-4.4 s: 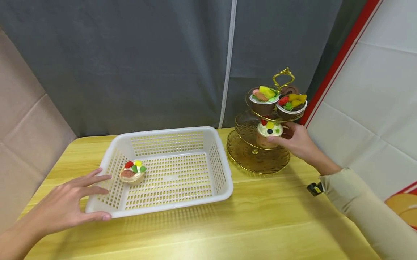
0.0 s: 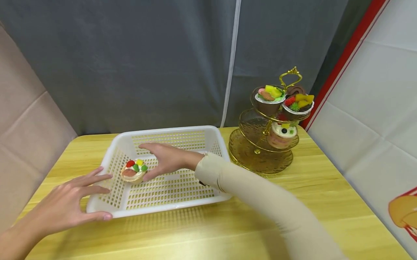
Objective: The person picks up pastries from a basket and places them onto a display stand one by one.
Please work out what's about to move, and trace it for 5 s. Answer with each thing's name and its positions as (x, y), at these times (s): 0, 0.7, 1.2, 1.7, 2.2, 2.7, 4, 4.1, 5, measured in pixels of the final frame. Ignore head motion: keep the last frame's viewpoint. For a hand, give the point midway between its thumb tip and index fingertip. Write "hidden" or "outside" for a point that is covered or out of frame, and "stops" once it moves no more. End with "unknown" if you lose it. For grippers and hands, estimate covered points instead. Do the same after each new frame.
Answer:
cream fruit tart with strawberry: (134, 172) (133, 171) (132, 172) (135, 171) (138, 160) (158, 147) (230, 141) (236, 141) (258, 131)
right hand: (138, 163) (130, 171) (128, 173) (131, 174) (135, 163) (153, 148) (227, 141) (233, 140) (257, 129)

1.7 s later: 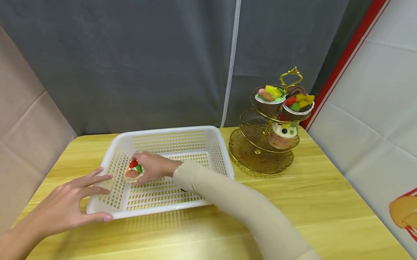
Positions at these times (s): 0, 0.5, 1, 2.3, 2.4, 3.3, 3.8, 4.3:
cream fruit tart with strawberry: (135, 171) (138, 160) (158, 147) (230, 141) (236, 141) (258, 131) stops
right hand: (131, 174) (135, 163) (153, 149) (227, 141) (233, 140) (257, 129) stops

